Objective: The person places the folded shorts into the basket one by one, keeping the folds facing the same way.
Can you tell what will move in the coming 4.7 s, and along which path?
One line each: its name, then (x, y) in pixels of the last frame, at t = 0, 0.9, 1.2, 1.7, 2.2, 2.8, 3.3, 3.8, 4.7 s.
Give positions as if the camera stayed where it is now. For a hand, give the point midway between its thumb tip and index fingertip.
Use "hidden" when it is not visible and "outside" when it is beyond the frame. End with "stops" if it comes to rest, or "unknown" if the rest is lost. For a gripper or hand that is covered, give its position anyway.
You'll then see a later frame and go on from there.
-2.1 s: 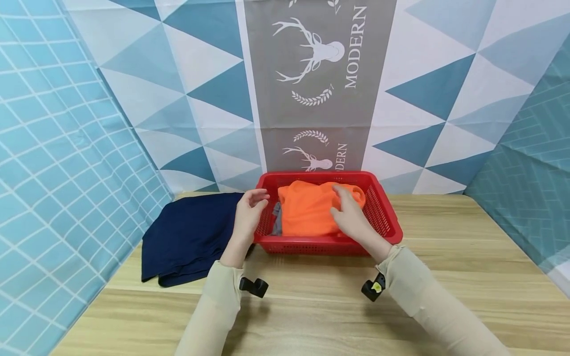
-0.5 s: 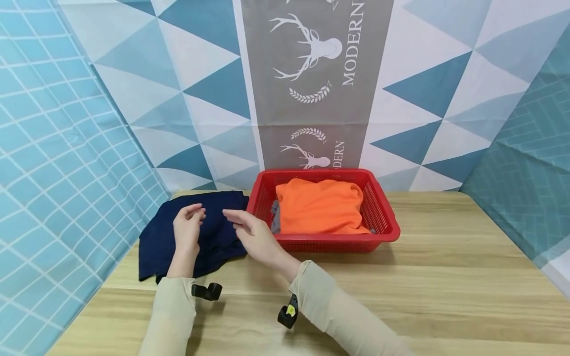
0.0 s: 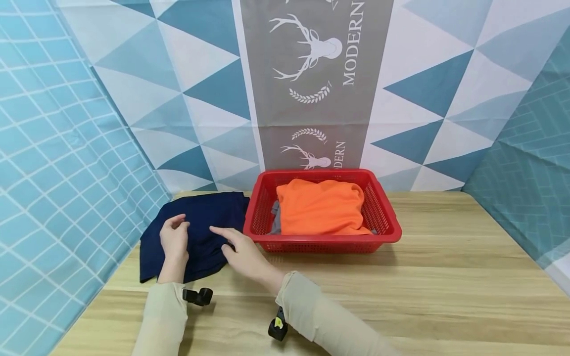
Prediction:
folded navy blue shorts: (195, 233) (195, 233) (198, 230) (198, 231) (201, 233) (200, 235) (195, 237) (185, 237) (171, 226)
left hand: (177, 219) (155, 230) (148, 234) (154, 230) (162, 229) (171, 217) (172, 211) (165, 207) (150, 196)
right hand: (208, 236) (213, 233) (221, 229) (224, 229) (222, 229) (219, 230) (217, 229) (206, 230) (199, 212)

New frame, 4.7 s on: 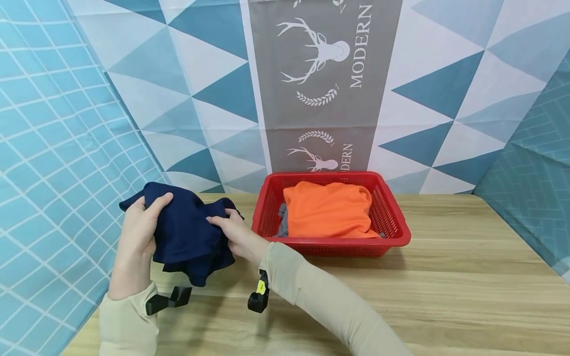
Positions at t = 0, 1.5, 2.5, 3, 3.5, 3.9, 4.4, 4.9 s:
folded navy blue shorts: (184, 229) (231, 193) (289, 182) (306, 184) (314, 194) (314, 199) (323, 202) (325, 204)
left hand: (161, 198) (199, 170) (252, 170) (272, 171) (283, 183) (283, 189) (279, 195) (302, 194)
right hand: (207, 214) (255, 167) (311, 158) (329, 161) (337, 175) (340, 181) (361, 198) (344, 190)

